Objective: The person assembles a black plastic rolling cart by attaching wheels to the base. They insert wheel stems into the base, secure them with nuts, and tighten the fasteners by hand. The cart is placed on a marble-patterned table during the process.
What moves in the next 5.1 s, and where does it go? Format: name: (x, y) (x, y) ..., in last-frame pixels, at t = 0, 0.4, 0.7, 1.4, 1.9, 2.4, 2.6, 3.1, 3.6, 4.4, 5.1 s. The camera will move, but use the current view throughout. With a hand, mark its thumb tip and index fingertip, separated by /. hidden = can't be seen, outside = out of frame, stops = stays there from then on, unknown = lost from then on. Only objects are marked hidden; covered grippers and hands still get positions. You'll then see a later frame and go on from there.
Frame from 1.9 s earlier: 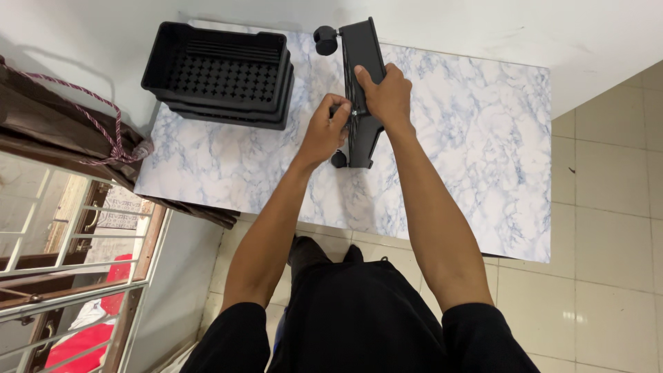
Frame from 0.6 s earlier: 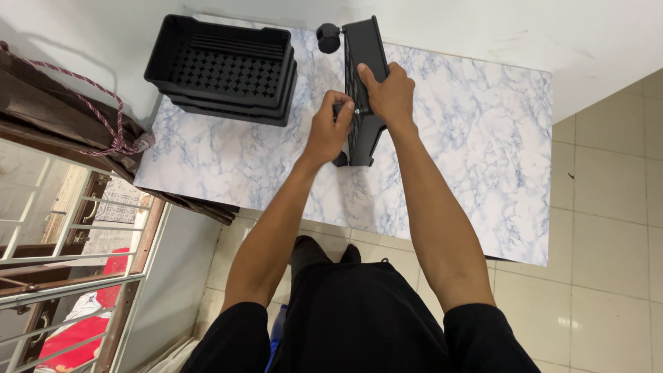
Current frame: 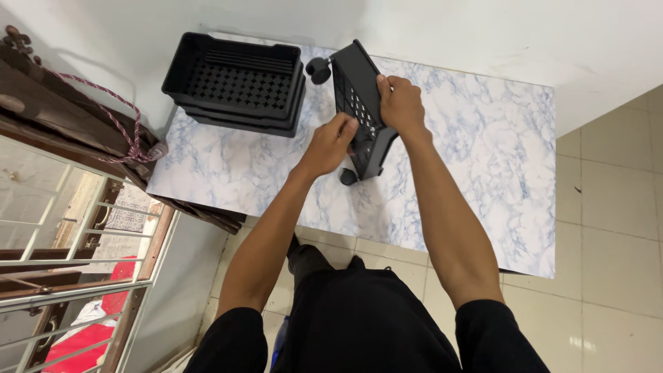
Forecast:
black plastic cart base tray: (362, 109) (362, 126) (368, 134) (372, 122) (377, 145) (383, 150) (386, 153) stops
black caster wheel: (376, 141) (396, 157) (396, 157) (416, 119) (419, 116) (427, 118) stops
left hand: (355, 119)/(354, 126) (354, 126)/(350, 89) (361, 132)/(361, 88) (370, 134)/(354, 82) (383, 143)/(384, 90) (407, 103)/(414, 96) (408, 108)/(419, 97) (412, 103)/(422, 96) stops
right hand: (381, 75)/(383, 88) (383, 83)/(390, 102) (397, 73)/(394, 102) (425, 106)/(414, 105) (425, 101)/(412, 102) (441, 101)/(426, 109) stops

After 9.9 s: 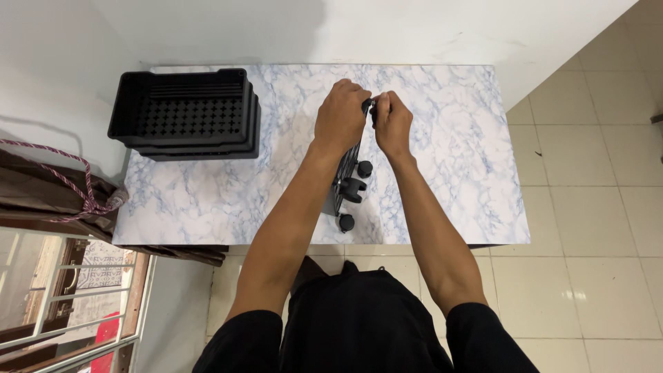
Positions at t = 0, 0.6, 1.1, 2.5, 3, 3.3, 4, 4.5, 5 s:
black caster wheel: (375, 115) (376, 115) (376, 113) (387, 119) (388, 122) (391, 126) (408, 117) (400, 108) (398, 102)
left hand: (360, 103)/(368, 98) (361, 101)/(368, 99) (361, 101)/(370, 97) (369, 107)/(378, 103) (370, 107)/(380, 103) (371, 107)/(381, 99) (371, 104)/(382, 94) (378, 102)/(389, 87) (395, 110)/(396, 86)
right hand: (384, 94)/(374, 106) (382, 95)/(373, 106) (385, 94)/(375, 103) (397, 100)/(382, 110) (400, 102)/(384, 110) (407, 107)/(388, 112) (427, 111)/(414, 100) (413, 111)/(411, 95) (409, 107)/(411, 95)

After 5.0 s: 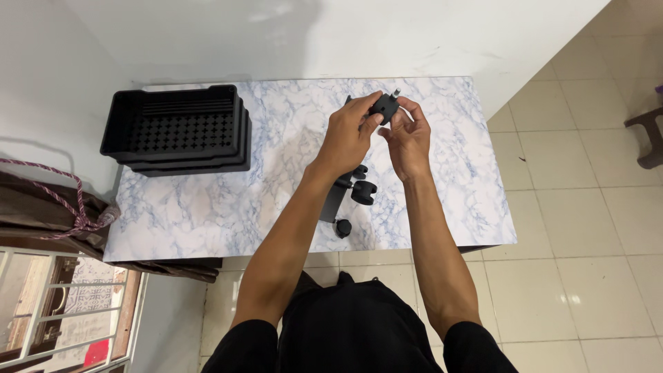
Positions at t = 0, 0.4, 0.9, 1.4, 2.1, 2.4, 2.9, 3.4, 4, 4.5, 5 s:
black caster wheel: (384, 108) (352, 108) (267, 142) (194, 183) (159, 202) (150, 194) (157, 201) (175, 215) (174, 211) stops
left hand: (381, 116)/(381, 93) (346, 120)/(340, 96) (234, 147)/(254, 129) (171, 189)/(178, 167) (136, 212)/(138, 194) (136, 206)/(133, 192) (146, 211)/(139, 194) (167, 218)/(162, 210) (165, 215)/(161, 207) (157, 226)/(157, 221) (243, 204)/(245, 200)
right hand: (395, 113)/(397, 101) (354, 127)/(360, 97) (268, 161)/(274, 133) (200, 189)/(197, 168) (166, 210)/(171, 191) (147, 206)/(151, 182) (170, 205)/(170, 194) (184, 222)/(185, 210) (186, 228)/(194, 215) (233, 219)/(237, 214) (328, 222)/(325, 224)

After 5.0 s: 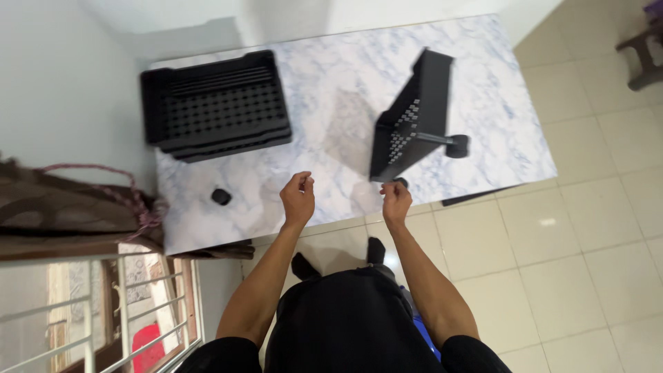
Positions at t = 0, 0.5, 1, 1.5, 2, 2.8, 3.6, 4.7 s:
black plastic cart base tray: (412, 122) (412, 122) (418, 95) (412, 79) (411, 78) (417, 79) (420, 79) (426, 79)
black caster wheel: (457, 146) (466, 143) (459, 132) (452, 108) (451, 107) (456, 109) (454, 109) (460, 110)
left hand: (310, 178)/(310, 173) (435, 117)/(421, 97) (451, 94)/(441, 74) (447, 64)/(436, 49) (443, 65)/(433, 51) (449, 63)/(438, 48) stops
right hand: (388, 185)/(383, 188) (493, 154)/(476, 130) (472, 115)/(455, 124) (465, 87)/(448, 101) (464, 86)/(447, 100) (469, 87)/(453, 103) (467, 88)/(451, 102) (477, 91)/(457, 102)

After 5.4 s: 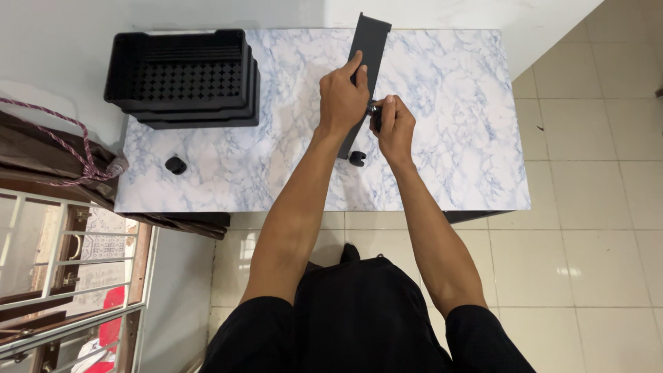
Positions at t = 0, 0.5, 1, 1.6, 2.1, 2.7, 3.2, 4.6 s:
black plastic cart base tray: (363, 83) (362, 85) (365, 85) (349, 84) (359, 83) (366, 84) (360, 86) (360, 86)
black caster wheel: (376, 120) (378, 120) (379, 121) (389, 131) (397, 140) (357, 168) (304, 179) (167, 161)
left hand: (362, 68)/(359, 53) (363, 69)/(360, 53) (365, 68)/(361, 54) (348, 59)/(343, 44) (360, 67)/(357, 53) (367, 80)/(357, 54) (270, 131)/(254, 112) (163, 169)/(156, 155)
right hand: (389, 97)/(373, 111) (391, 100)/(375, 112) (391, 98)/(376, 111) (402, 110)/(388, 121) (415, 124)/(398, 127) (350, 171)/(354, 157) (298, 182)/(300, 171) (175, 168)/(179, 158)

